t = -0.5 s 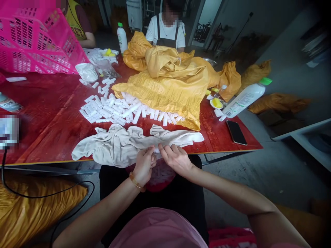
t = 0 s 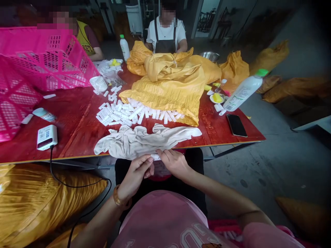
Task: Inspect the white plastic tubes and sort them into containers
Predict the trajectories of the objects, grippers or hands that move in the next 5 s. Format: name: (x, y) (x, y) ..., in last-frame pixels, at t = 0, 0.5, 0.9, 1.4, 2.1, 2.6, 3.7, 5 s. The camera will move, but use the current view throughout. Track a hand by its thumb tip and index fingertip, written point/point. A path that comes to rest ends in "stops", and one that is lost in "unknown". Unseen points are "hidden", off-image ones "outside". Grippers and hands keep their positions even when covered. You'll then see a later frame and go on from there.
white plastic tube piece: (154, 157) (151, 173) (155, 177) (155, 167) hidden hidden hidden hidden
white plastic tube piece: (158, 157) (154, 171) (163, 182) (160, 170) hidden hidden hidden hidden
white plastic tube piece: hidden hidden hidden hidden hidden (118, 134) (154, 141) (156, 158)
white plastic tube piece: hidden hidden hidden hidden hidden (161, 115) (164, 145) (160, 161)
left hand: (153, 158)/(153, 168) (153, 179)/(156, 186) (156, 182)/(156, 185) (158, 176)/(160, 177) (126, 126)/(130, 125) (122, 133)/(120, 132) (150, 145)/(151, 140) (160, 164)/(160, 169)
right hand: (163, 157)/(156, 151) (159, 170)/(154, 168) (158, 180)/(156, 183) (159, 175)/(157, 175) (153, 123)/(149, 123) (158, 115)/(158, 113) (160, 148)/(161, 151) (160, 162)/(157, 159)

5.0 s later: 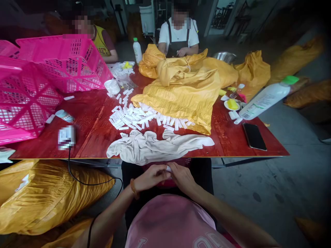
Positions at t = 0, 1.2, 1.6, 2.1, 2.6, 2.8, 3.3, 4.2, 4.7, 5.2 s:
white plastic tube piece: (167, 168) (155, 152) (163, 160) (163, 157) (161, 159) (161, 157) (163, 162) hidden hidden hidden
white plastic tube piece: (170, 169) (168, 156) (166, 161) (170, 164) (165, 160) (164, 159) (166, 163) hidden hidden hidden
white plastic tube piece: hidden hidden hidden hidden hidden hidden hidden (131, 136) (162, 160) (160, 161)
white plastic tube piece: hidden hidden hidden hidden hidden hidden hidden (178, 124) (169, 160) (166, 165)
left hand: (171, 175)/(171, 180) (154, 157)/(154, 150) (161, 160)/(164, 158) (158, 160)/(158, 160) (159, 155)/(157, 166) (160, 155)/(157, 166) (167, 164)/(167, 174) (133, 140)/(133, 137) (159, 163)/(161, 159) (156, 159)/(155, 168)
right hand: (169, 170)/(167, 167) (165, 161)/(164, 161) (167, 163)/(163, 160) (167, 172)/(165, 171) (167, 162)/(163, 158) (168, 161)/(164, 157) (167, 166)/(164, 161) (176, 128)/(179, 127) (167, 163)/(165, 162) (162, 168)/(159, 166)

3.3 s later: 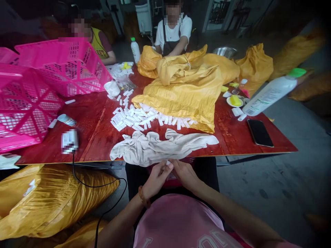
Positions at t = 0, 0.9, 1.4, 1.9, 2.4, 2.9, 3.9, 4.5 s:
white plastic tube piece: hidden (134, 138) (166, 162) (164, 163) (168, 165) hidden hidden hidden
white plastic tube piece: hidden (180, 123) (174, 161) (170, 167) (171, 167) hidden hidden hidden
white plastic tube piece: hidden hidden hidden hidden hidden hidden (145, 151) (159, 158)
white plastic tube piece: hidden hidden hidden hidden hidden hidden (178, 128) (173, 159)
left hand: (172, 166)/(172, 175) (136, 142)/(135, 138) (164, 165)/(165, 160) (160, 161)/(160, 170) (169, 167)/(170, 175) (140, 128)/(143, 126) (143, 152)/(144, 149) (157, 164)/(156, 156)
right hand: (171, 166)/(168, 162) (178, 128)/(181, 126) (172, 164)/(169, 163) (167, 170)/(164, 167) (169, 168)/(166, 165) unknown

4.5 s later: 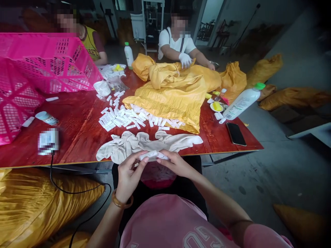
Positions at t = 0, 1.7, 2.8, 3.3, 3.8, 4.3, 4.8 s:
white plastic tube piece: hidden hidden (186, 159) (189, 174) (183, 169) (163, 162) (169, 162)
left hand: (146, 160)/(146, 153) (134, 128)/(133, 125) unknown
right hand: (159, 160)/(159, 161) (163, 159)/(160, 158) (180, 162)/(181, 165) (185, 174)/(186, 178) (179, 170)/(180, 174) (160, 167)/(158, 166) (164, 165)/(163, 165)

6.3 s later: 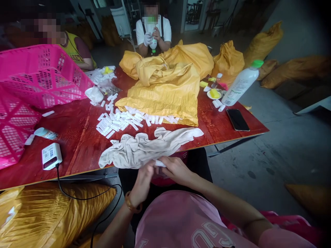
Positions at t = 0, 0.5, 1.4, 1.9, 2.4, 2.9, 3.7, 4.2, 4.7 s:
white plastic tube piece: hidden hidden (138, 147) (151, 158) (151, 158) (155, 164) hidden hidden hidden
white plastic tube piece: hidden hidden (163, 137) (158, 156) (157, 159) (159, 164) hidden hidden hidden
white plastic tube piece: hidden hidden hidden hidden hidden hidden hidden (147, 132) (168, 148)
left hand: (155, 165)/(160, 174) (133, 128)/(137, 126) (133, 150)/(134, 146) (150, 159)/(152, 154) (149, 159)/(150, 168) (152, 163)/(153, 173) (138, 126)/(141, 124) (127, 128)/(129, 129) (128, 136)/(127, 132)

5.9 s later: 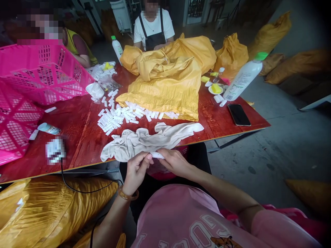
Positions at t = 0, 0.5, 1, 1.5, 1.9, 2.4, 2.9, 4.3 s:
white plastic tube piece: hidden hidden hidden hidden (111, 136) (132, 148) (145, 153) (151, 158)
white plastic tube piece: hidden hidden hidden hidden hidden (156, 141) (153, 153) (156, 158)
left hand: (150, 157)/(153, 164) (150, 158)/(150, 169) (151, 166)/(155, 170) (113, 131)/(111, 130) (113, 135)/(112, 135) (131, 147)/(131, 142) (145, 153)/(148, 146) (149, 157)/(149, 168)
right hand: (158, 161)/(155, 159) (160, 160)/(156, 156) (157, 166)/(153, 166) (164, 158)/(162, 156) (141, 119)/(145, 118) (152, 143)/(154, 146) (153, 157)/(150, 155) (160, 159)/(157, 158)

